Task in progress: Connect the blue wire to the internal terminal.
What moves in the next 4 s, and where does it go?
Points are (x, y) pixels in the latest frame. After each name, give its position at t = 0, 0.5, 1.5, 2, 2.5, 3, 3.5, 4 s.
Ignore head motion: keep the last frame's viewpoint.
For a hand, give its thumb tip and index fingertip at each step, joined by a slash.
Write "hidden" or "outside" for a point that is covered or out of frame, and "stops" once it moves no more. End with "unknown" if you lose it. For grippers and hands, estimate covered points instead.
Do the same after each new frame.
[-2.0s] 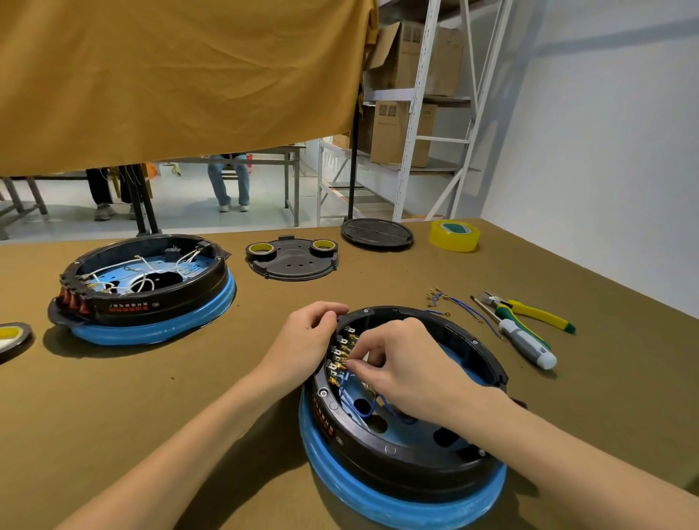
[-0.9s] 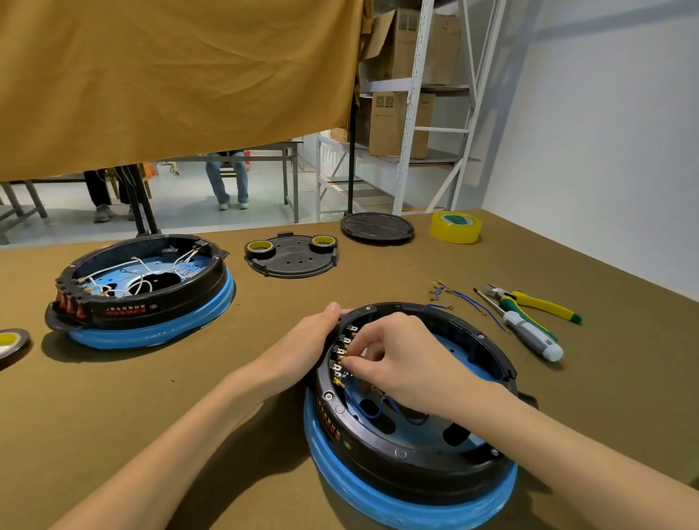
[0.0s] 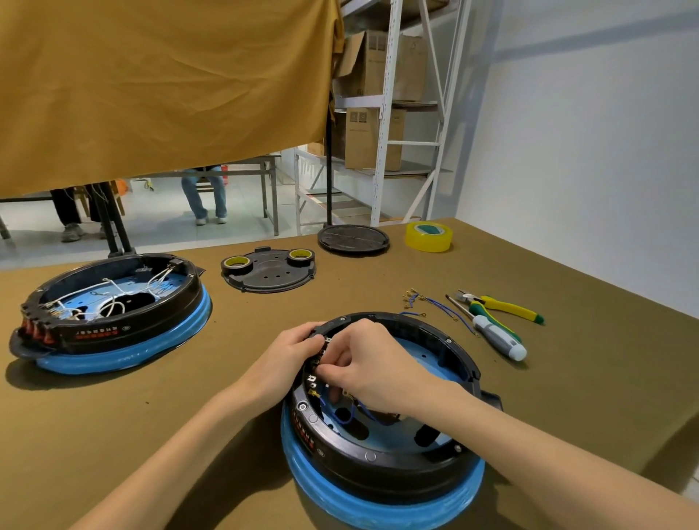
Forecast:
round black and blue appliance housing with blue wiring: (384, 421) (384, 422) (391, 407) (391, 407) (391, 404) (393, 409) (393, 409) (393, 415)
single blue wire with brass terminals: (443, 308) (443, 308) (433, 299) (429, 296) (419, 281) (358, 298) (352, 330) (337, 385)
looped blue wire with brass terminals: (369, 414) (367, 414) (388, 413) (388, 413) (388, 413) (388, 413) (388, 413) hidden
left hand: (320, 337)/(343, 331) (319, 336)/(345, 330) (335, 329)/(350, 329) (330, 331)/(351, 328) (331, 319)/(337, 301) (334, 286)/(346, 282) (338, 305)/(353, 320) (316, 322)/(330, 326)
right hand: (321, 363)/(319, 377) (320, 364)/(319, 371) (440, 294)/(443, 296) (438, 295)/(435, 299) (402, 267)/(401, 270) (358, 306)/(357, 304) (356, 330)/(356, 343) (339, 375)/(345, 386)

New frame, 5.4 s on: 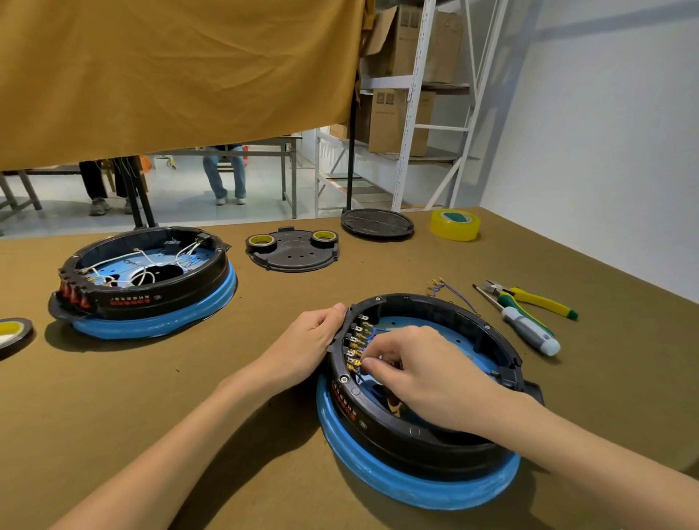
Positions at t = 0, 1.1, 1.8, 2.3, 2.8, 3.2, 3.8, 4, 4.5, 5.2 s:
single blue wire with brass terminals: (366, 370) (363, 376) hidden hidden (400, 365) (421, 358) (441, 374) (445, 379) (417, 375) (417, 375)
left hand: (345, 301)/(359, 336) (343, 299)/(365, 334) (348, 302)/(364, 340) (351, 303)/(365, 338) (354, 298)/(367, 289) (392, 354)/(399, 362) (423, 372)/(414, 368) (412, 371)/(408, 377) (358, 308)/(361, 298) (359, 306)/(380, 303)
right hand: (362, 354)/(357, 370) (356, 351)/(357, 367) (356, 360)/(358, 366) (358, 363)/(358, 365) (408, 342)/(404, 319) (436, 336)/(423, 323) (447, 339)/(440, 349) (454, 358)/(446, 364) (383, 335)/(398, 332) (355, 359)/(356, 364)

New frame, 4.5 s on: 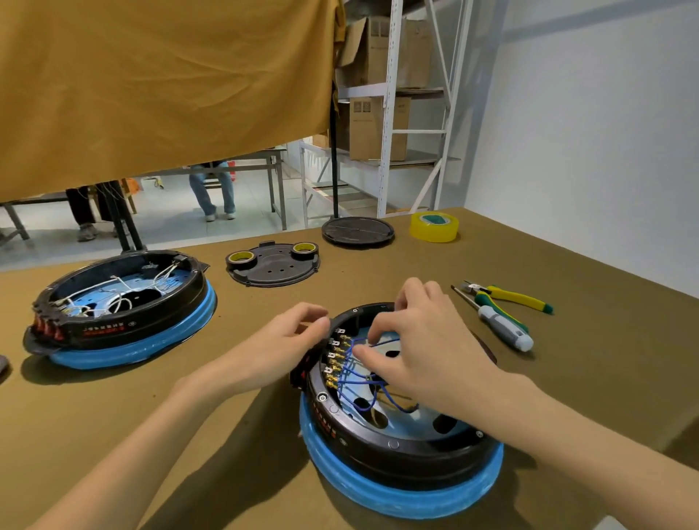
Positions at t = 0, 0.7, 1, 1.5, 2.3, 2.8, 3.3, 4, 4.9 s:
round black and blue appliance housing with blue wiring: (401, 411) (403, 410) (416, 415) (422, 417) (424, 416) (427, 417) (428, 418) (435, 418) (436, 406)
left hand: (329, 320)/(334, 309) (330, 318)/(353, 313) (333, 315)/(340, 308) (329, 320)/(354, 349) (332, 323)/(357, 350) (336, 323)/(355, 357) (332, 325)/(353, 354) (342, 327)/(365, 350) (342, 325)/(357, 355)
right hand: (350, 346)/(367, 342) (326, 372)/(328, 376) (335, 373)/(338, 378) (358, 366)/(351, 372) (348, 366)/(351, 372) (366, 347)/(371, 348) (359, 354)/(360, 358) (368, 340)/(370, 352) (432, 298)/(441, 304)

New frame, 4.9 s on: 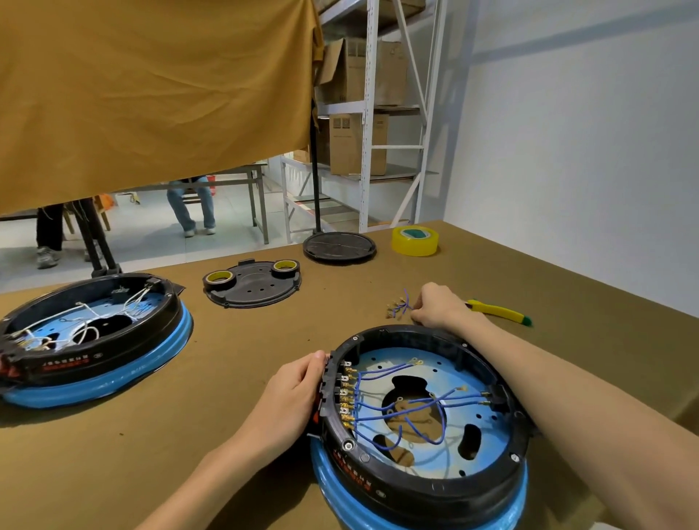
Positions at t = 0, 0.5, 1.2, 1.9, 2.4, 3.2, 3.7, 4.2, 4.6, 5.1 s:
branched blue wire with several brass terminals: (406, 307) (404, 285) (414, 314) (388, 269) (360, 302) (359, 350) (381, 320) (381, 316) (383, 319) (373, 338)
left hand: (324, 348)/(340, 378) (325, 348)/(337, 382) (340, 354)/(352, 369) (332, 337)/(327, 312) (330, 326)/(340, 328) (342, 366)/(348, 345) (353, 347)/(359, 337) (347, 332)/(351, 322) (355, 335)/(359, 315) (337, 303)/(355, 309)
right hand: (414, 314)/(423, 320) (411, 293)/(410, 299) (418, 309)/(423, 311) (387, 264)/(385, 268) (361, 305)/(361, 307) (367, 338)/(362, 346) (381, 308)/(378, 321) (381, 307)/(375, 317) (378, 312)/(380, 329) (369, 330)/(365, 349)

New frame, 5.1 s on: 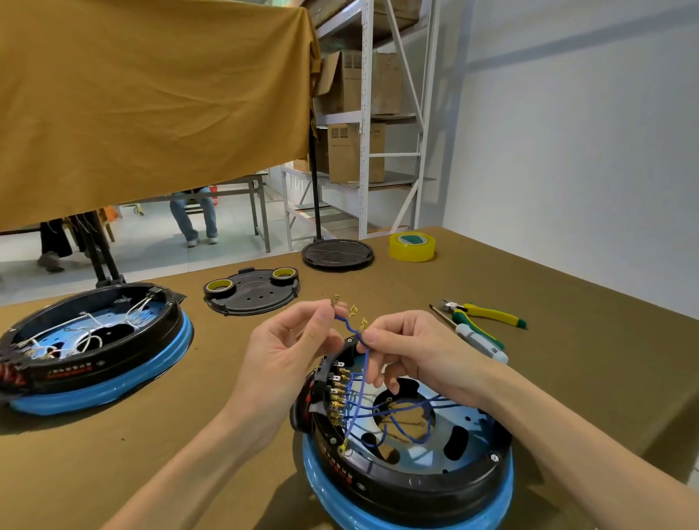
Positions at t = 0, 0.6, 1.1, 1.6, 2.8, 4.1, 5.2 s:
branched blue wire with several brass terminals: (362, 340) (363, 343) (360, 348) (363, 337) (380, 334) (360, 342) (352, 382)
left hand: (327, 307)/(346, 313) (325, 306)/(346, 317) (326, 306)/(339, 311) (329, 315)/(343, 306) (349, 336)/(353, 324) (353, 350)/(360, 359) (323, 351)/(335, 346)
right hand: (360, 333)/(357, 352) (358, 332)/(361, 355) (357, 333)/(355, 352) (364, 328)/(363, 341) (366, 309)/(363, 333) (370, 339)/(364, 337) (349, 367)/(354, 372)

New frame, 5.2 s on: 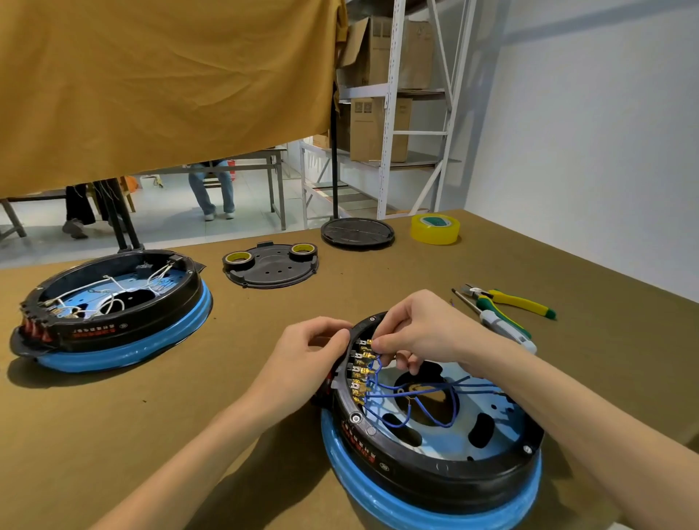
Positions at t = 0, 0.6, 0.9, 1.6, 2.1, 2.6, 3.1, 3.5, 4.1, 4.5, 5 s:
branched blue wire with several brass terminals: (374, 362) (372, 362) (374, 362) (382, 352) (379, 355) (375, 361) (368, 393) (375, 383) (373, 366) (380, 372) (380, 375)
left hand: (345, 328)/(357, 324) (343, 329)/(359, 344) (342, 332)/(358, 343) (342, 332)/(359, 340) (345, 332)/(365, 347) (344, 332)/(362, 333) (344, 341)/(358, 324) (344, 341)/(361, 326) (344, 340)/(362, 327) (343, 338)/(353, 323) (350, 346)/(365, 352)
right hand: (371, 346)/(376, 351) (370, 347)/(374, 351) (371, 349)/(371, 350) (371, 349)/(366, 350) (370, 351)/(366, 351) (368, 346)/(370, 348) (356, 384)/(354, 384) (372, 385)/(372, 387) (361, 344)/(362, 352) (367, 356)/(367, 361) (366, 355)/(364, 358)

